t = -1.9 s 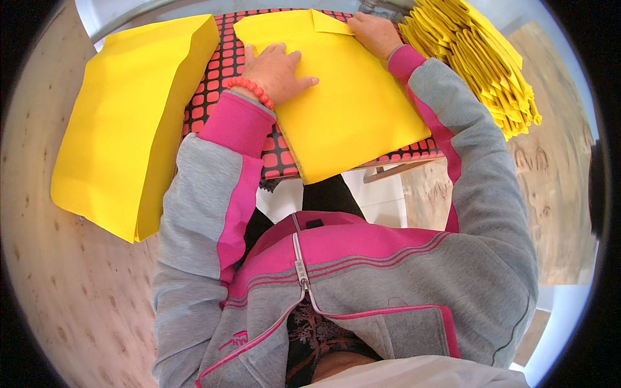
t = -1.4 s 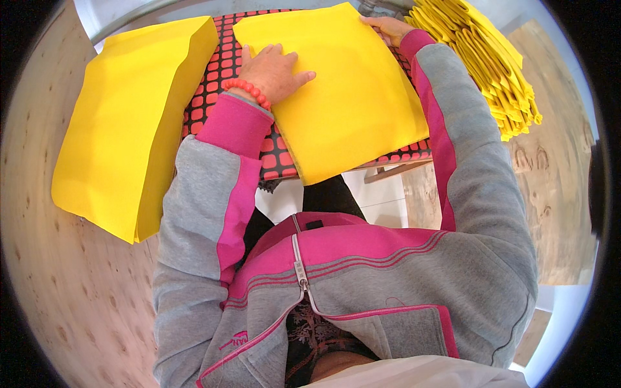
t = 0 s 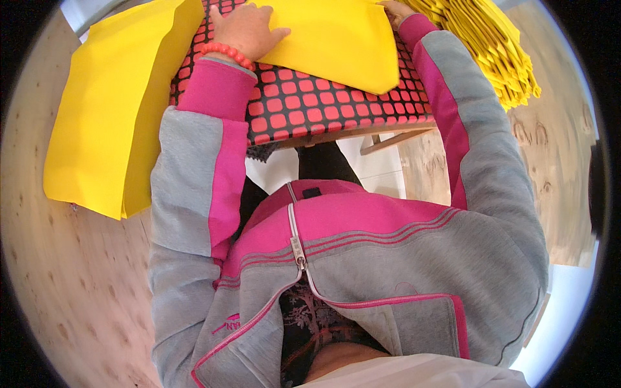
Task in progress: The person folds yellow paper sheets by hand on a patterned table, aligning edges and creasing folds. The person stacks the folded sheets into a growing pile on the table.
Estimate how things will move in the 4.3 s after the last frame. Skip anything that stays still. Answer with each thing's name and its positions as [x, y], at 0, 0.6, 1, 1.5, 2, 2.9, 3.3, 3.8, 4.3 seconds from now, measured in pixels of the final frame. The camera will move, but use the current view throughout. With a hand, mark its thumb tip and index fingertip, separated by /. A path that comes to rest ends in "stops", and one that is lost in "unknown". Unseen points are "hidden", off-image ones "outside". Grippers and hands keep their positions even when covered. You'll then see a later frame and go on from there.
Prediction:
yellow paper sheet: [325, 34] [288, 53] [317, 52] [332, 62] [329, 61] [316, 51] [314, 52] [309, 52] [309, 54]
left hand: [279, 31]/[261, 8] [360, 104]/[349, 59] [316, 88]/[311, 91] [310, 100]/[304, 105] [269, 110]/[275, 102] [208, 74]/[204, 74] [210, 73]/[202, 74] [207, 76]/[199, 65] [207, 80]/[198, 64]
right hand: [371, 2]/[366, 2] [378, 38]/[371, 32] [390, 64]/[380, 58] [363, 138]/[365, 104] [406, 105]/[396, 88] [400, 56]/[399, 52] [394, 51]/[400, 44] [393, 51]/[399, 36] [393, 52]/[398, 38]

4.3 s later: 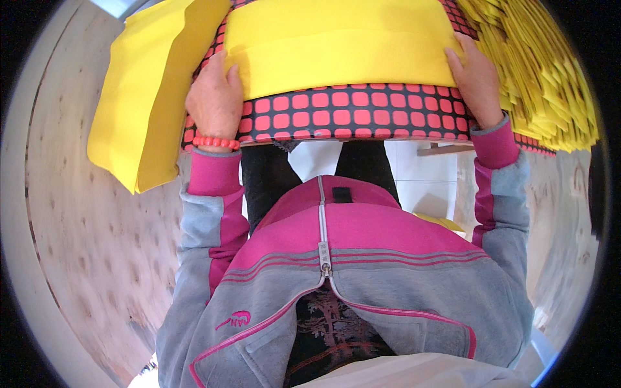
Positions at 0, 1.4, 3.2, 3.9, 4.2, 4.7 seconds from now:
yellow paper sheet: [340, 44] [352, 43] [355, 38] [348, 29] [375, 38] [364, 79]
left hand: [233, 69]/[223, 53] [359, 112]/[358, 62] [347, 117]/[347, 69] [304, 70]/[327, 51] [288, 43]/[311, 29] [321, 135]/[349, 145]
right hand: [446, 49]/[453, 33] [347, 106]/[370, 61] [379, 103]/[396, 70] [430, 81]/[432, 54] [449, 121]/[445, 106] [365, 178]/[364, 159]

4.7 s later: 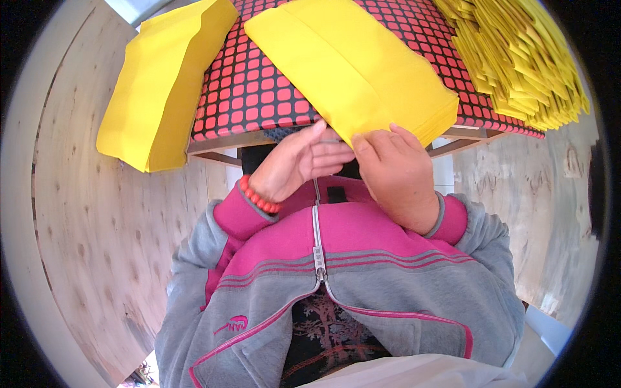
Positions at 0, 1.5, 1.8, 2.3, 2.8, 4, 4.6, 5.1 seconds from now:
yellow paper sheet: [354, 70] [353, 76] [348, 80] [333, 80] [331, 74] [326, 60] [320, 63] [327, 63]
left hand: [320, 121]/[345, 134] [285, 40]/[289, 29] [288, 89]/[292, 73] [258, 131]/[268, 107] [225, 129]/[235, 112] [223, 91]/[219, 91] stops
right hand: [361, 157]/[359, 140] [331, 125]/[325, 114] [309, 122]/[306, 114] [327, 117]/[324, 107] [437, 107]/[422, 86] [430, 61]/[432, 62] [430, 57]/[431, 55] [429, 54]/[435, 46]

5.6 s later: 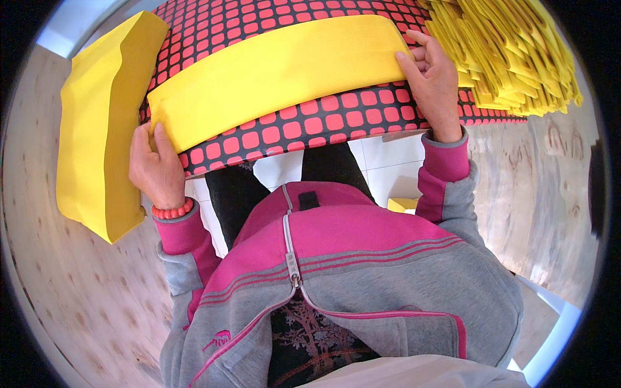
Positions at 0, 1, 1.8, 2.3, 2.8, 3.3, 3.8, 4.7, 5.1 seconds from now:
yellow paper sheet: [277, 66] [270, 71] [288, 66] [286, 67] [284, 68] [279, 67] [263, 76] [270, 72] [269, 73]
left hand: [158, 126]/[154, 126] [313, 84]/[295, 46] [312, 89]/[297, 50] [311, 90]/[299, 51] [310, 89]/[300, 52] [309, 88]/[304, 50] [304, 102]/[284, 80] [270, 104]/[248, 72] [272, 69]/[251, 39]
right hand: [399, 55]/[406, 36] [399, 50]/[406, 34] [351, 106]/[373, 85] [379, 103]/[395, 73] [332, 118]/[351, 82] [384, 86]/[397, 70] [314, 52]/[303, 27] [311, 67]/[303, 27] [305, 68]/[302, 27]

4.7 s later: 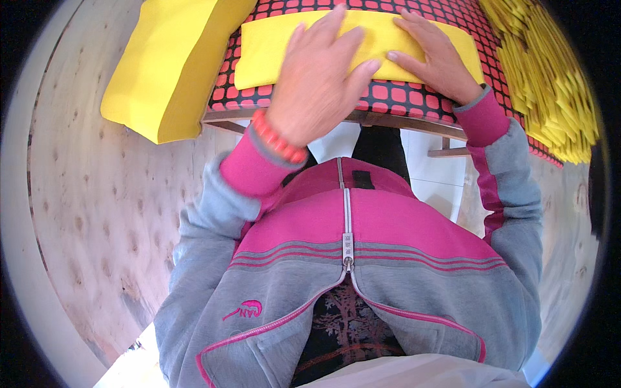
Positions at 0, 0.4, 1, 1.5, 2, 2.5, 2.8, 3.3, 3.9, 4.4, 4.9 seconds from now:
yellow paper sheet: [361, 47] [359, 46] [371, 42] [366, 43] [367, 44] [365, 47] [362, 45] [364, 45] [365, 52] [372, 103] [387, 50]
left hand: [365, 66]/[353, 33] [363, 44]/[350, 13] [324, 49]/[301, 16] [312, 52]/[289, 19] [343, 40]/[330, 7] [290, 55]/[271, 26] [321, 47]/[300, 15] [285, 72]/[266, 40] [357, 125]/[377, 124] [366, 104]/[382, 98] [360, 17]/[372, 5]
right hand: [398, 53]/[398, 19] [393, 52]/[397, 18] [323, 37]/[335, 15] [428, 42]/[435, 23] [410, 29]/[410, 9] [453, 47]/[452, 28] [440, 42]/[437, 21] [453, 54]/[452, 35] [447, 45]/[450, 35] [430, 99]/[424, 110] outside

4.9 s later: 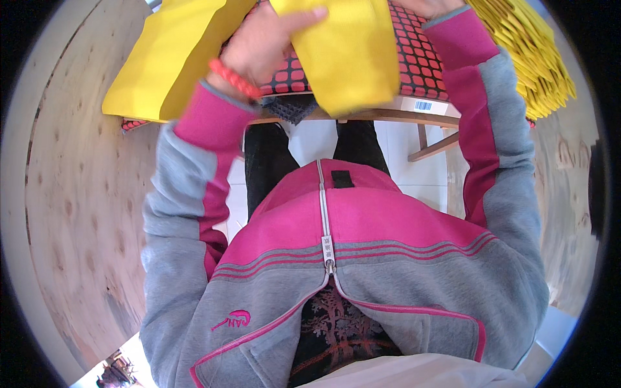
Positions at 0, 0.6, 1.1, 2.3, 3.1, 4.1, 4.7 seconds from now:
yellow paper sheet: [344, 34] [332, 7] [327, 8] [325, 33] [326, 42] [320, 55] [318, 62]
left hand: [320, 9]/[331, 4] outside [313, 3]/[315, 1] [332, 77]/[335, 42] [321, 110]/[344, 70] [337, 15]/[339, 0] [305, 155]/[327, 120]
right hand: outside outside outside [333, 10]/[325, 2] [306, 2]/outside outside outside

